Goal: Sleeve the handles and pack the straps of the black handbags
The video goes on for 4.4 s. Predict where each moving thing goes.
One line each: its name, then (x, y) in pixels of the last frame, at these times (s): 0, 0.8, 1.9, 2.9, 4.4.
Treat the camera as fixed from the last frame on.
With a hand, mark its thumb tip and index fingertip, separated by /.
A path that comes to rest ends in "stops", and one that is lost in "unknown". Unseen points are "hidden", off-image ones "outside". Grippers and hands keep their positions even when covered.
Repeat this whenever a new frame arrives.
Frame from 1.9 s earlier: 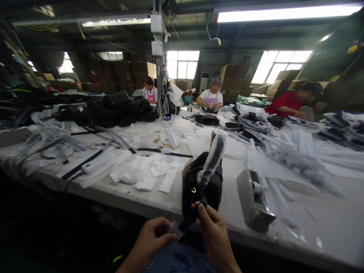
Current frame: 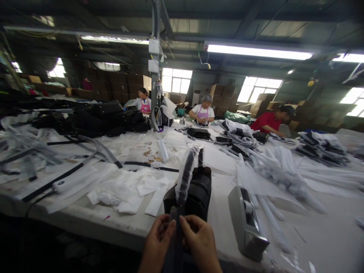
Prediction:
translucent plastic strap sleeve: (173, 241) (169, 238) (171, 245) (168, 226) (168, 233)
left hand: (175, 219)/(175, 218) (172, 225)/(172, 224) (173, 228)/(175, 237) (173, 222)/(172, 223) (172, 232)/(173, 233)
right hand: (179, 214)/(178, 224) (172, 211)/(173, 230) (177, 218)/(174, 233) (192, 209)/(191, 213) (176, 224)/(175, 231)

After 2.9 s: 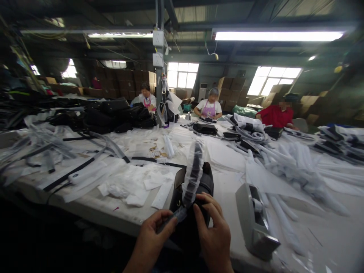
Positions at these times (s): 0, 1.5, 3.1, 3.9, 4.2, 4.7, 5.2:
translucent plastic strap sleeve: (172, 221) (173, 227) (173, 225) (169, 229) (173, 231) (174, 233) (174, 235)
left hand: (178, 217)/(176, 218) (177, 227)/(178, 227) (178, 227)/(174, 229) (176, 230)/(175, 236) (173, 227)/(174, 240) (174, 227)/(172, 245) (174, 229)/(174, 252)
right hand: (197, 205)/(196, 209) (181, 219)/(180, 226) (266, 252)/(266, 252) (175, 221)/(175, 237) (179, 230)/(176, 233) (178, 230)/(177, 237) (175, 227)/(173, 235)

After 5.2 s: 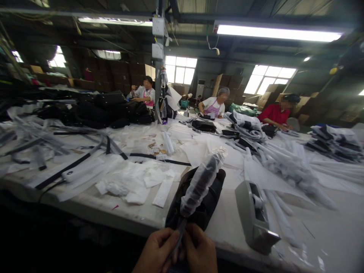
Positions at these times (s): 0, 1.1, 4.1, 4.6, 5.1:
black handbag with wrapped handle: (196, 200) (197, 199) (204, 124) stops
left hand: (181, 228)/(180, 250) (178, 232)/(179, 247) (137, 157)/(136, 164) (124, 144)/(124, 143) (127, 151)/(126, 148)
right hand: (181, 226)/(177, 234) (180, 228)/(164, 228) unknown

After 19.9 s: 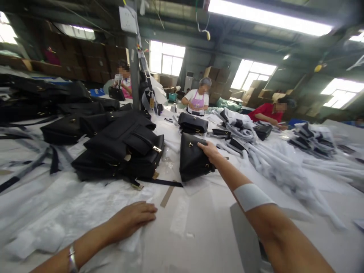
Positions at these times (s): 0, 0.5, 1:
black handbag with gold clasp: (195, 157) (203, 182) (190, 272)
left hand: (147, 222)/(158, 221) (175, 266)/(187, 237) (116, 240)/(127, 226)
right hand: (197, 143)/(199, 145) (205, 147)/(202, 144) (192, 265)/(185, 262)

